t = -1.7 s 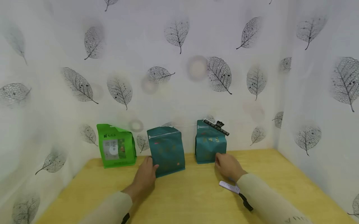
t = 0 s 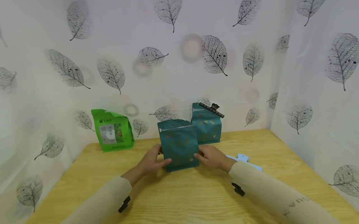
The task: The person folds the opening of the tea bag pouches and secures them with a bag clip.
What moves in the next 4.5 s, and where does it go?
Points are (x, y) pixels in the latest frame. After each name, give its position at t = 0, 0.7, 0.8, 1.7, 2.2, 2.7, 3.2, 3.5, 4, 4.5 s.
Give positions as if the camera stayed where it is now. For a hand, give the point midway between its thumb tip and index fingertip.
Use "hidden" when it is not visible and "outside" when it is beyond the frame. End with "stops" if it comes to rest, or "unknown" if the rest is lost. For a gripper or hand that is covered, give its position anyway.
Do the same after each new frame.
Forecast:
teal tea pouch: (179, 145) (183, 152) (183, 153) (184, 156) stops
left hand: (168, 152) (175, 164) (175, 165) (175, 167) (176, 166) (176, 166) (176, 166) (176, 166) (177, 163) (174, 145)
right hand: (197, 157) (203, 169) (204, 169) (203, 172) (200, 171) (199, 170) (200, 170) (200, 170) (204, 170) (204, 158)

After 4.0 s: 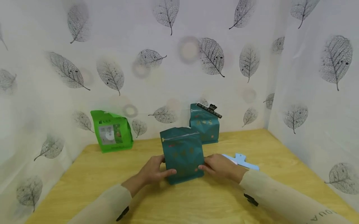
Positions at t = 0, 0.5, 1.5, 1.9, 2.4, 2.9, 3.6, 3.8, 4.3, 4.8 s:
left hand: (175, 163) (172, 145) (183, 138) (184, 137) (182, 136) (184, 137) (184, 138) (184, 140) (183, 143) (185, 140)
right hand: (202, 169) (202, 157) (193, 139) (192, 140) (191, 141) (190, 139) (190, 144) (193, 148) (197, 152) (200, 152)

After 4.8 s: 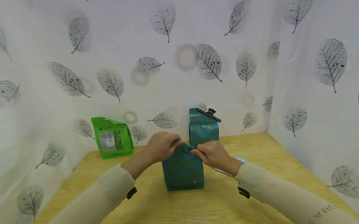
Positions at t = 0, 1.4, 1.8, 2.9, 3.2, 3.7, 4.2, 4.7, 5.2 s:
lilac bag clip: (223, 172) (223, 172) (223, 172) (223, 172) (223, 172) (232, 176) (231, 176) (234, 176) (224, 175)
left hand: (183, 144) (188, 149) (189, 149) (182, 143) (182, 147) (181, 149) (179, 145) (181, 149) (181, 150)
right hand: (199, 156) (196, 158) (197, 157) (202, 156) (213, 156) (229, 172) (229, 172) (228, 172) (223, 170)

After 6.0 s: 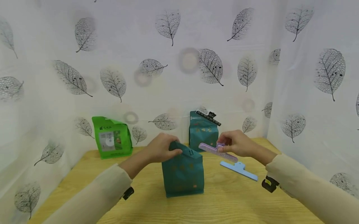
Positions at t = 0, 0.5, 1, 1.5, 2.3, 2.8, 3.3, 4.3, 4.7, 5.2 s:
lilac bag clip: (218, 152) (213, 158) (206, 157) (201, 155) (189, 149) (189, 147) (190, 148) (189, 148) (188, 145) (187, 143)
left hand: (181, 151) (181, 151) (181, 152) (178, 153) (183, 150) (184, 147) (180, 144) (181, 173) (179, 174) (178, 176)
right hand: (218, 149) (214, 153) (206, 153) (200, 150) (190, 144) (194, 155) (195, 157) (192, 175) stops

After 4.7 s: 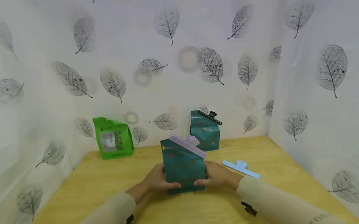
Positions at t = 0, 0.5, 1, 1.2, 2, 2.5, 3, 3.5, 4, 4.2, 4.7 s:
teal tea pouch: (184, 166) (184, 163) (182, 158) (182, 157) (179, 151) (177, 149) (174, 145) (173, 145) (173, 142) stops
lilac bag clip: (188, 145) (188, 143) (187, 139) (187, 139) (183, 132) (181, 131) (177, 127) (176, 126) stops
left hand: (180, 174) (179, 176) (178, 172) (176, 169) (174, 164) (173, 161) (170, 155) (162, 151) (162, 160) (163, 163) (170, 168)
right hand: (192, 174) (192, 173) (191, 169) (190, 165) (189, 160) (191, 161) (191, 159) (190, 161) (186, 163) (185, 165) (185, 168)

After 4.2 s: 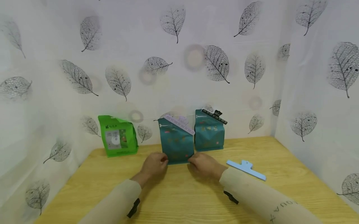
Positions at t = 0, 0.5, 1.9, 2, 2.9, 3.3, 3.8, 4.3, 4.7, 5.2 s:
teal tea pouch: (177, 141) (177, 140) (179, 134) stops
left hand: (167, 162) (174, 168) (175, 161) (175, 161) (173, 158) (157, 156) (139, 158) (136, 159) (135, 160) (136, 164)

